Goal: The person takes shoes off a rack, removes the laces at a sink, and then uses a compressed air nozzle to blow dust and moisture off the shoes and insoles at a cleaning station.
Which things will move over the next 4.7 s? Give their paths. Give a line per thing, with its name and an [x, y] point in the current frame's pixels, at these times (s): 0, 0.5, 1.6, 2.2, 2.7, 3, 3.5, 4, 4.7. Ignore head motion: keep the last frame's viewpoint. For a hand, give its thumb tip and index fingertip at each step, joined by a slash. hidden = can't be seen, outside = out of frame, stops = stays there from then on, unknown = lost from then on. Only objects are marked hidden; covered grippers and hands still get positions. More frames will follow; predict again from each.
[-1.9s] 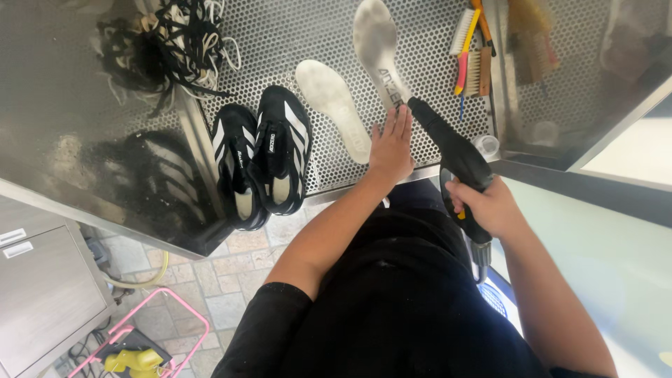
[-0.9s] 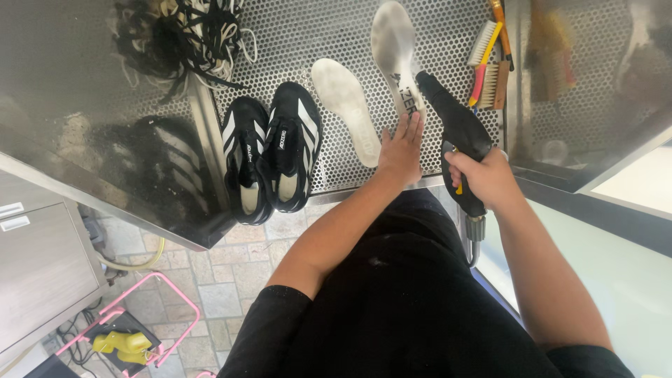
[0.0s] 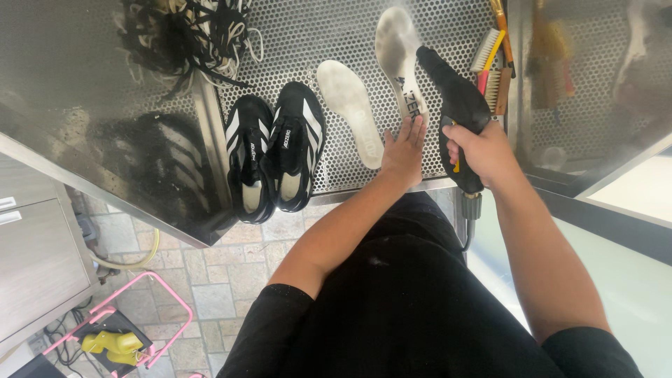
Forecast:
black spray nozzle gun: [462, 101] [462, 103] [461, 77] [460, 94] [458, 103] [449, 91] [461, 83] [469, 158] [450, 170]
white insole with logo: [403, 71] [404, 72] [406, 68] [408, 67] [406, 67] [403, 69] [406, 65] [382, 73] [361, 73]
left hand: [413, 167]/[422, 123] [415, 167]/[424, 124] [418, 165]/[428, 121] [416, 164]/[428, 121] [417, 163]/[427, 120] [417, 163]/[425, 122] [413, 163]/[425, 121] [382, 85]/[395, 73] [379, 144]/[383, 125]
right hand: [446, 130]/[451, 132] [448, 130]/[450, 132] [447, 109]/[450, 111] [446, 121]/[450, 123] [445, 128]/[448, 133] [437, 117]/[441, 121] [445, 113]/[448, 115] [456, 192]/[459, 188] [441, 198]/[446, 203]

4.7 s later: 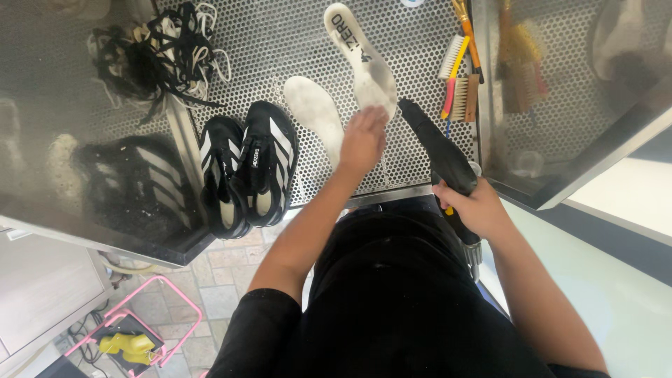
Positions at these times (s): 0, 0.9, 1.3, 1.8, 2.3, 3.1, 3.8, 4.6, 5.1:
black spray nozzle gun: [447, 162] [437, 144] [431, 133] [435, 136] [434, 132] [426, 101] [416, 83] stops
white insole with logo: [364, 63] [361, 61] [363, 62] [368, 60] [370, 58] [373, 56] stops
left hand: [380, 135]/[385, 117] [378, 141]/[385, 113] [380, 139]/[387, 113] [383, 140]/[393, 112] [383, 139]/[395, 111] [384, 137]/[397, 109] [385, 139]/[400, 109] stops
right hand: [436, 190]/[442, 195] [426, 170]/[433, 182] [420, 159]/[425, 169] [424, 159]/[429, 168] [422, 157]/[427, 163] [415, 129]/[419, 132] [404, 113]/[409, 114] stops

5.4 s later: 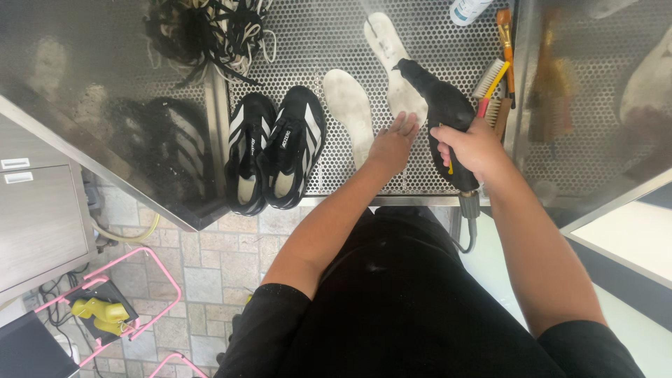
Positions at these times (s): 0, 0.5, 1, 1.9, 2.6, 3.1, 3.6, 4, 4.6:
black spray nozzle gun: [446, 106] [447, 116] [442, 108] [429, 101] [423, 99] [423, 99] [447, 124] [445, 177] [436, 182]
white insole with logo: [396, 70] [395, 72] [391, 73] [389, 73] [383, 75] [382, 76] [384, 74] [353, 85] [369, 101]
left hand: [398, 151]/[415, 124] [398, 151]/[413, 125] [395, 151]/[411, 126] [396, 148]/[408, 127] [392, 150]/[404, 129] [391, 153]/[403, 129] [388, 152]/[398, 129] [353, 70]/[365, 58] [371, 162]/[372, 138]
right hand: [433, 131]/[436, 135] [433, 141]/[436, 145] [431, 134]/[434, 138] [419, 127]/[419, 131] [412, 125]/[412, 130] [414, 124]/[414, 130] [435, 153]/[435, 152] [434, 208]/[435, 205] [425, 207]/[427, 209]

